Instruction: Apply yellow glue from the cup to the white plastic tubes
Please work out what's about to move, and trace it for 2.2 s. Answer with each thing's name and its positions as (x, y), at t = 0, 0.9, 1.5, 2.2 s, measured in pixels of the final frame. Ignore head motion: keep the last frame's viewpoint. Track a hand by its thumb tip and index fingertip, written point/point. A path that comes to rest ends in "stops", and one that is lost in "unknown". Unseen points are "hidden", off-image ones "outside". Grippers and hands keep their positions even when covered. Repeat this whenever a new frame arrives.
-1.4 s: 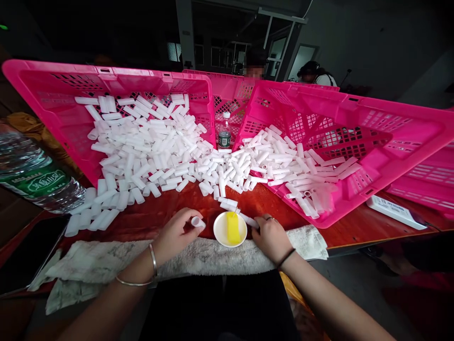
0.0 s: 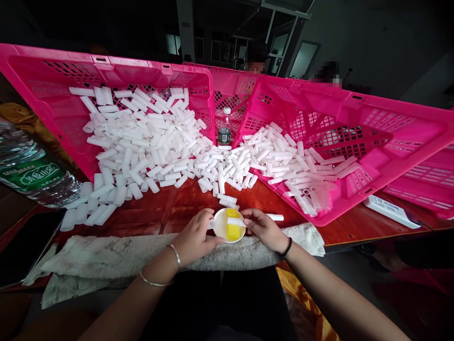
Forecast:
translucent white plastic sleeve: (211, 224) (219, 221) (221, 220) (230, 222)
white plastic tube: (238, 222) (239, 230) (241, 231) (254, 229)
left hand: (219, 237)/(217, 216) (230, 246)/(223, 212) (231, 245)/(224, 211) (223, 227)/(227, 217)
right hand: (244, 222)/(240, 220) (247, 234)/(243, 232) (248, 237)/(242, 230) (262, 235)/(257, 226)

